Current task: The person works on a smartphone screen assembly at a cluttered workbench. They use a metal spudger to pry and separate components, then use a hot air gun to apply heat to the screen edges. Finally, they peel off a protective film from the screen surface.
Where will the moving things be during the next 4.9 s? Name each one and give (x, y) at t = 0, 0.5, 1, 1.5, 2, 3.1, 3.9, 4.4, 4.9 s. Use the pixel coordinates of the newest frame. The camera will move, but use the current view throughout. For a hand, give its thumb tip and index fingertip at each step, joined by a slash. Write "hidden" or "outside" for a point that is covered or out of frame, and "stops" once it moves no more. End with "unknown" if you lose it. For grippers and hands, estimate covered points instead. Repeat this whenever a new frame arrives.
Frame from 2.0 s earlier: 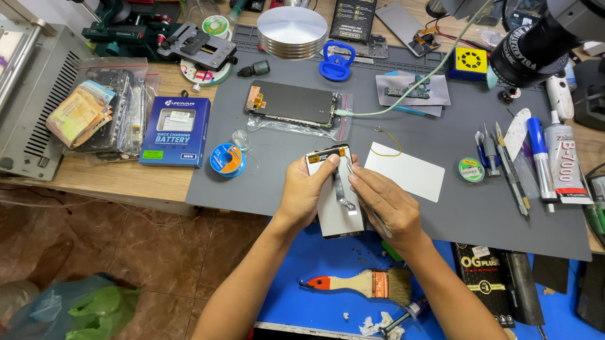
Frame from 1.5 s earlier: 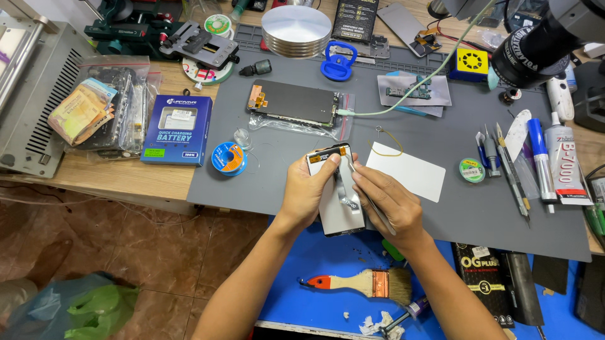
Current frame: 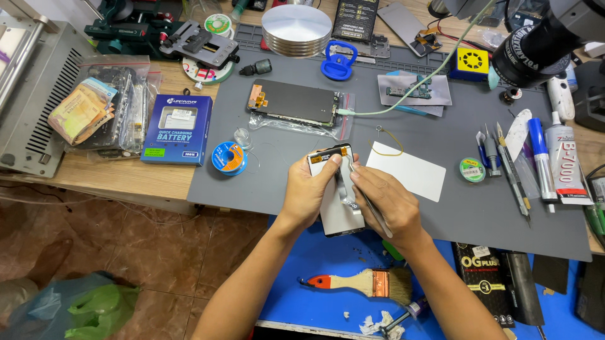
curved metal tweezers: (372, 208) (370, 207) (370, 206) (370, 207) (371, 207) (372, 206) (385, 194) (449, 217) (443, 221)
tiny yellow tape piece: hidden hidden hidden hidden hidden hidden (363, 146) (434, 172) (423, 178)
right hand: (356, 185)/(350, 176) (355, 184)/(347, 175) (355, 183)/(347, 171) (354, 185)/(347, 173) (355, 185)/(349, 171) (357, 186)/(349, 172) (371, 178)/(366, 166) (437, 197)/(431, 186) (425, 207)/(424, 196)

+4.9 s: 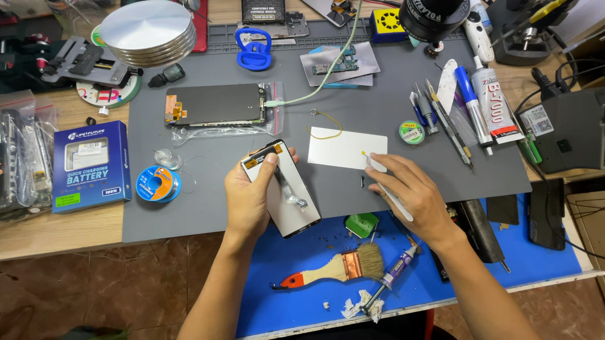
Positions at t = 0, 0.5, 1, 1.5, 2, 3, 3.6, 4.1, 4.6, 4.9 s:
phone screen assembly with white back and flex cable: (282, 189) (281, 188) (281, 188) (283, 188) (284, 187) (284, 182) (275, 199) (336, 174) (324, 181) (326, 181)
curved metal tweezers: (389, 193) (400, 179) (383, 201) (384, 196) (391, 176) (427, 160) stops
small black strip: (362, 181) (362, 181) (362, 181) (363, 178) (372, 164) (386, 141) stops
left hand: (277, 154)/(281, 147) (277, 155)/(282, 148) (276, 155)/(280, 146) (282, 158)/(284, 145) (282, 159)/(283, 145) (271, 155)/(267, 142) (308, 195)/(300, 163) (316, 154)/(290, 145) (302, 175)/(289, 154) (301, 185)/(285, 166)
right hand: (371, 182)/(367, 172) (376, 180)/(382, 167) (365, 188)/(365, 173) (366, 183)/(368, 176) (384, 155)/(389, 156) (317, 198)/(317, 170) (358, 186)/(349, 175) (341, 230)/(368, 158) (321, 209)/(318, 182) (326, 206)/(323, 180)

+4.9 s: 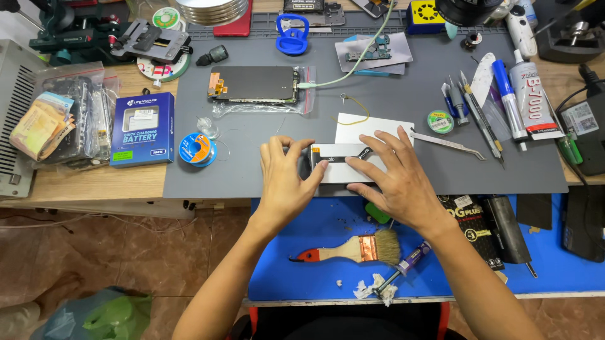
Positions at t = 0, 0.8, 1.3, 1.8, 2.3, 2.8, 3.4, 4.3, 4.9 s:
curved metal tweezers: (447, 144) (447, 144) (436, 145) (374, 160) (379, 163) stops
soldering iron with green grip: hidden hidden hidden hidden hidden outside outside outside (443, 190)
left hand: (326, 162)/(312, 145) (353, 193)/(345, 160) (358, 201)/(350, 160) (353, 199)/(349, 160) (277, 130)/(280, 118) (283, 142)/(283, 129) (302, 155)/(302, 134) (341, 187)/(336, 136) (345, 185)/(338, 135)
right hand: (348, 184)/(348, 159) (398, 155)/(398, 135) (446, 149)/(447, 145) (377, 164)/(381, 153) (493, 144)/(493, 132) (546, 142)/(552, 130) outside outside (413, 183)/(420, 175)

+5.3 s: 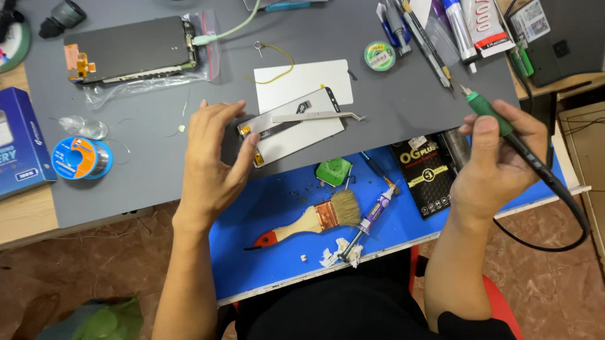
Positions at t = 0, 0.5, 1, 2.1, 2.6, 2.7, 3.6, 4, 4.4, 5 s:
phone screen assembly with white back and flex cable: (291, 127) (300, 124) (300, 124) (277, 132) (289, 127) stops
curved metal tweezers: (317, 116) (317, 116) (322, 79) (171, 144) (183, 145) (193, 145) (205, 151) (206, 152) (203, 153) (215, 162)
soldering iron with green grip: (510, 139) (458, 157) (489, 163) (254, 178) (267, 165) (269, 160) stops
left hand: (252, 135)/(245, 108) (281, 122)/(282, 110) (316, 88)/(313, 81) (153, 157)/(157, 137) (176, 151)/(174, 139) (184, 151)/(182, 140) (197, 151)/(195, 144) (199, 151)/(196, 144) (197, 151)/(193, 144) (207, 153)/(204, 147)
right hand: (488, 116)/(501, 108) (428, 138)/(441, 127) (466, 138)/(478, 130) (260, 153)/(250, 136) (269, 152)/(265, 137) stops

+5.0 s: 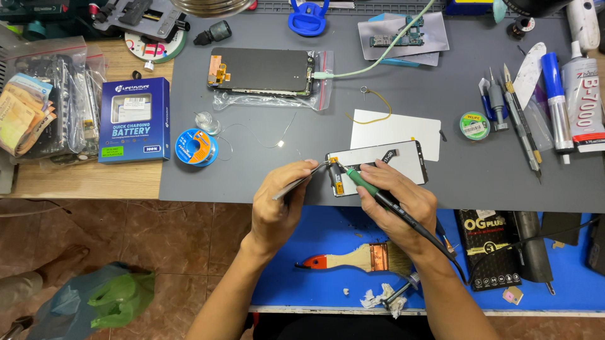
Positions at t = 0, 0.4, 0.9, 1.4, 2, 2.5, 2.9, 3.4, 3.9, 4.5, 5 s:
curved metal tweezers: (300, 180) (304, 195) (305, 195) (304, 195) (305, 195) (299, 192) (283, 189) (280, 197) (340, 189) (388, 195) (327, 199)
soldering iron with green grip: (388, 201) (388, 201) (388, 201) (387, 201) (387, 201) (389, 201) (396, 203) outside outside outside hidden
left hand: (309, 174)/(311, 170) (312, 186)/(318, 183) (310, 184)/(318, 181) (309, 184)/(317, 180) (308, 183)/(317, 180) (308, 185)/(312, 180) (295, 181)/(293, 180) (290, 190)/(283, 192) (349, 182)/(346, 183) (392, 196)/(394, 190) (336, 195)/(339, 191)
right hand: (359, 185)/(362, 174) (359, 186)/(362, 174) (359, 186)/(362, 173) (358, 184)/(363, 174) (359, 185)/(363, 174) (361, 185)/(366, 174) (370, 187)/(373, 179) outside outside outside unknown

